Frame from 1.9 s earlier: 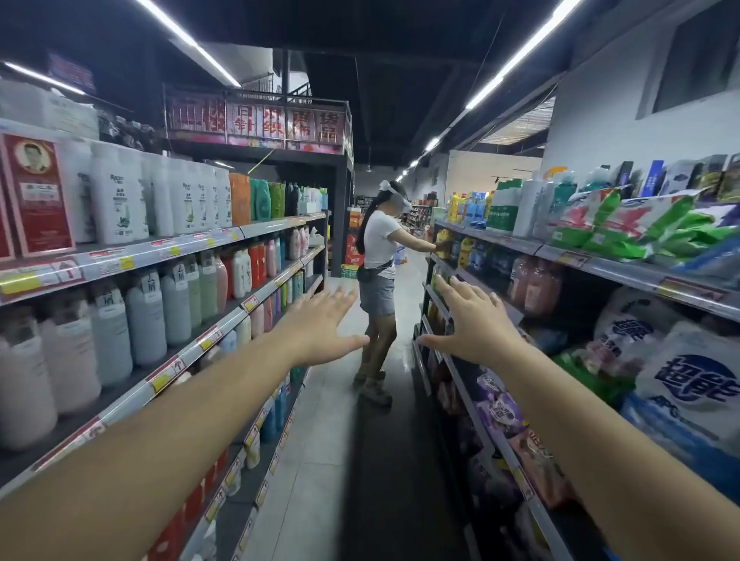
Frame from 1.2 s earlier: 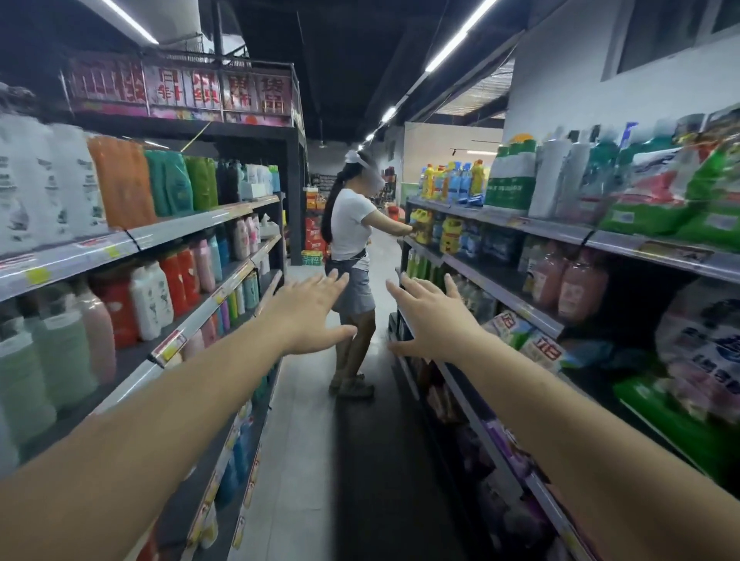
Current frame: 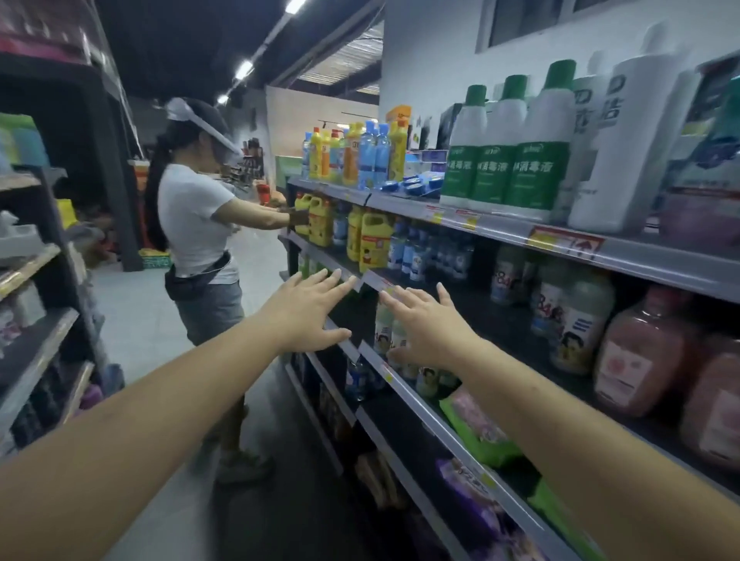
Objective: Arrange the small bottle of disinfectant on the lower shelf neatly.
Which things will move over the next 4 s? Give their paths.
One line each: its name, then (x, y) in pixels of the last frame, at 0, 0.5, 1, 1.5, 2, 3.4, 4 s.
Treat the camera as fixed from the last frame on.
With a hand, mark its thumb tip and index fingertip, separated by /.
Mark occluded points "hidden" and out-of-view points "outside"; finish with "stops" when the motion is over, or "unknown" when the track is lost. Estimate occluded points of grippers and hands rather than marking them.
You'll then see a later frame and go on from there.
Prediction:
small 84 disinfectant bottle with red cap: (506, 273) (506, 273) (506, 273) (506, 273) (506, 273) (489, 269) (491, 264)
left hand: (354, 326)/(358, 268) (395, 297)/(409, 258) (455, 291)/(474, 262) (470, 294)/(490, 271) (477, 294)/(492, 270) (496, 274)/(498, 268) (491, 280)/(487, 284)
right hand: (384, 350)/(379, 284) (391, 306)/(402, 266) (452, 300)/(468, 269) (474, 305)/(494, 279) (485, 303)/(510, 282) (488, 281)/(490, 281) (495, 281)/(503, 284)

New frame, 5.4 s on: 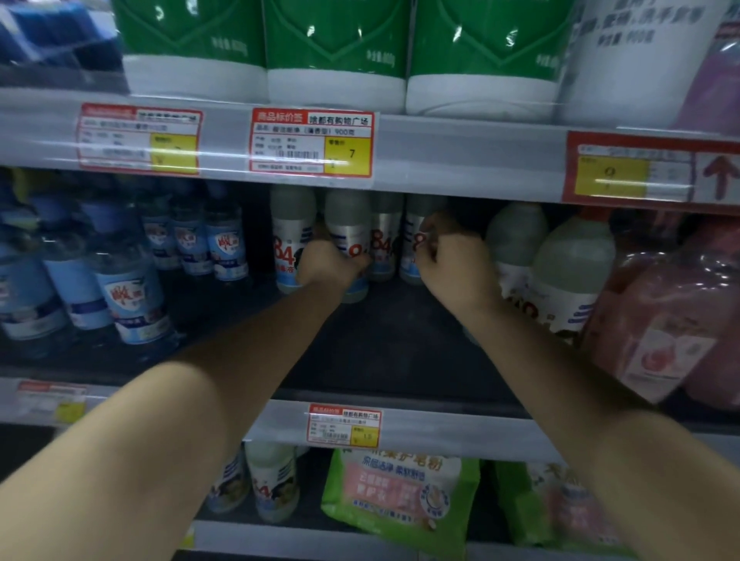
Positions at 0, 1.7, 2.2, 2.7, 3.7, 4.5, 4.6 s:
small 84 disinfectant bottle with red cap: (511, 260) hidden (403, 239) (401, 239) (397, 239) (389, 237) (389, 237)
small 84 disinfectant bottle with red cap: (568, 287) (568, 287) (568, 287) (568, 287) (568, 287) (551, 285) (535, 278)
right hand: (424, 233)/(426, 222) (475, 291)/(476, 300) (453, 284)/(460, 297) (430, 289)/(434, 258) (437, 265)/(425, 262) (542, 322)/(569, 273) (527, 312)/(549, 257)

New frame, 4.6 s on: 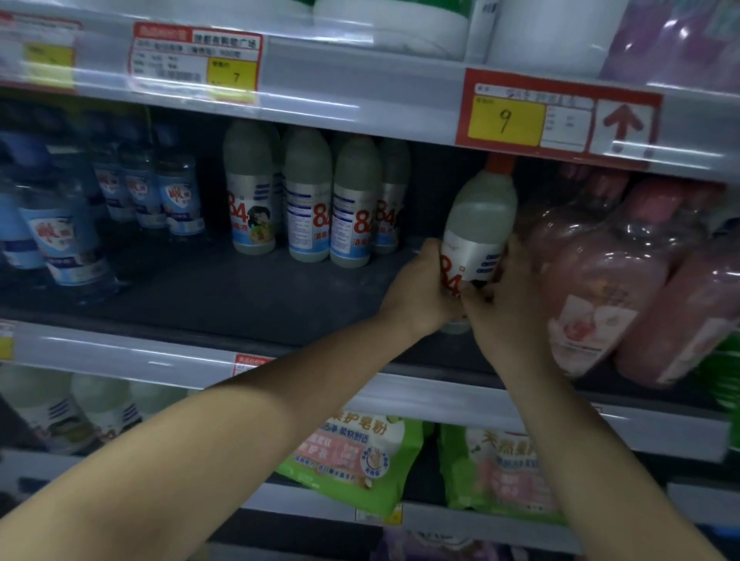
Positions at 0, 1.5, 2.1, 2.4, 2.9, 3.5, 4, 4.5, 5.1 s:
small 84 disinfectant bottle with red cap: (308, 194) (309, 200) (298, 195) (290, 189) stops
small 84 disinfectant bottle with red cap: (475, 245) (393, 215) (386, 213) stops
small 84 disinfectant bottle with red cap: hidden (218, 429) (218, 429) (218, 429) (218, 429) (218, 429) (214, 413) (163, 448) (99, 417)
left hand: (479, 292)/(455, 251) (325, 208)/(297, 194) (318, 211)/(288, 213) (333, 259)/(303, 191) (217, 352)/(221, 322) (203, 434)/(185, 408) (219, 435)/(198, 406) (187, 470)/(165, 431) (139, 462)/(103, 402)
right hand: (463, 278)/(491, 224) (384, 239)/(406, 227) (377, 243)/(396, 226) (358, 271)/(396, 218) (222, 380)/(217, 339) (221, 428)/(243, 386) (190, 419)/(219, 384) (147, 482)/(178, 410) (56, 470)/(113, 355)

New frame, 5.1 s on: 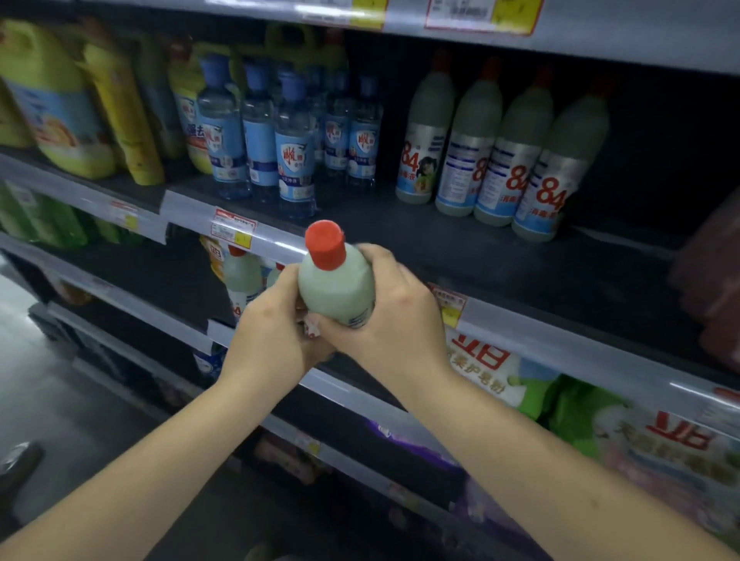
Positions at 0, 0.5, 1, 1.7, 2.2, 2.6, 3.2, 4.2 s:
small 84 disinfectant bottle with red cap: (336, 287) (439, 188) (492, 180) (427, 155) (417, 146) (416, 145) (418, 128) (418, 128)
left hand: (341, 333)/(330, 280) (434, 239)/(420, 176) (467, 220)/(469, 166) (434, 172)/(416, 146) (423, 162)/(406, 152) (423, 167)/(406, 153) (379, 189)/(386, 155) (303, 304)/(305, 283)
right hand: (309, 314)/(347, 246) (399, 210)/(451, 141) (463, 193)/(511, 142) (418, 203)/(426, 182) (394, 204)/(417, 162) (393, 204)/(426, 158) (385, 218)/(391, 159) (317, 298)/(338, 285)

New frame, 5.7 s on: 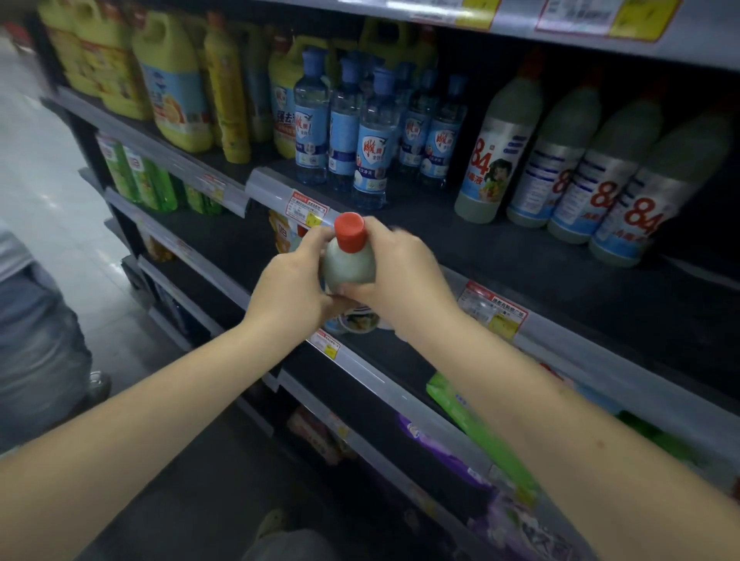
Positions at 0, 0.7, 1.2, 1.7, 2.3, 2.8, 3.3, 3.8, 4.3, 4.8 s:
small 84 disinfectant bottle with red cap: (351, 272) (479, 176) (537, 175) (535, 172) (541, 175) (543, 170) (545, 167) stops
small 84 disinfectant bottle with red cap: (353, 269) (353, 269) (353, 269) (353, 269) (353, 269) (353, 269) (353, 269) (353, 269) (353, 269) (340, 290)
left hand: (361, 299)/(345, 235) (482, 211)/(469, 133) (541, 191)/(545, 130) (531, 237)/(520, 168) (515, 239)/(510, 201) (507, 232)/(516, 207) (519, 242)/(522, 188) (518, 247)/(524, 188) (345, 290)/(346, 259) (333, 306)/(326, 274)
right hand: (331, 286)/(342, 231) (458, 189)/(486, 110) (518, 174)/(555, 128) (503, 209)/(544, 184) (518, 225)/(557, 204) (529, 213)/(556, 192) (518, 224)/(561, 181) (519, 229)/(548, 180) (380, 315)/(362, 298) (351, 316)/(356, 289)

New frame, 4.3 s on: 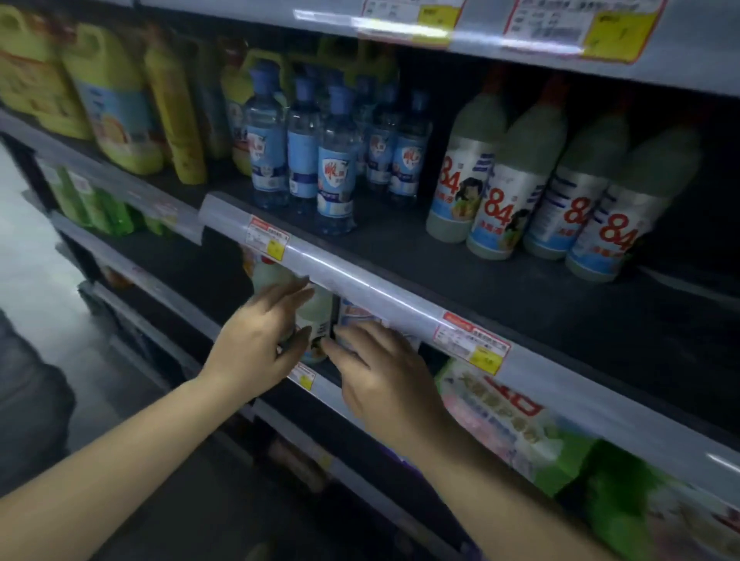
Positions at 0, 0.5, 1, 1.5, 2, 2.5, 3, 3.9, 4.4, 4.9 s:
small 84 disinfectant bottle with red cap: (313, 323) (311, 319) (315, 320) (302, 323) (345, 292) (495, 219) (578, 231) (574, 208) (571, 201) (572, 198)
left hand: (312, 329)/(312, 292) (304, 337)/(295, 301) (320, 338)/(308, 304) (312, 348)/(295, 304) (353, 337)/(342, 265) (487, 285)/(477, 188) (573, 283)/(566, 204) (546, 270)/(541, 238) (536, 266)/(517, 247) (535, 260)/(513, 258)
right hand: (351, 358)/(330, 338) (324, 347)/(328, 316) (312, 338)/(328, 314) (303, 364)/(321, 335) (341, 339)/(360, 294) (466, 289)/(506, 232) (545, 286)/(588, 250) (550, 273)/(567, 264) (540, 273)/(558, 256) (545, 270)/(553, 251)

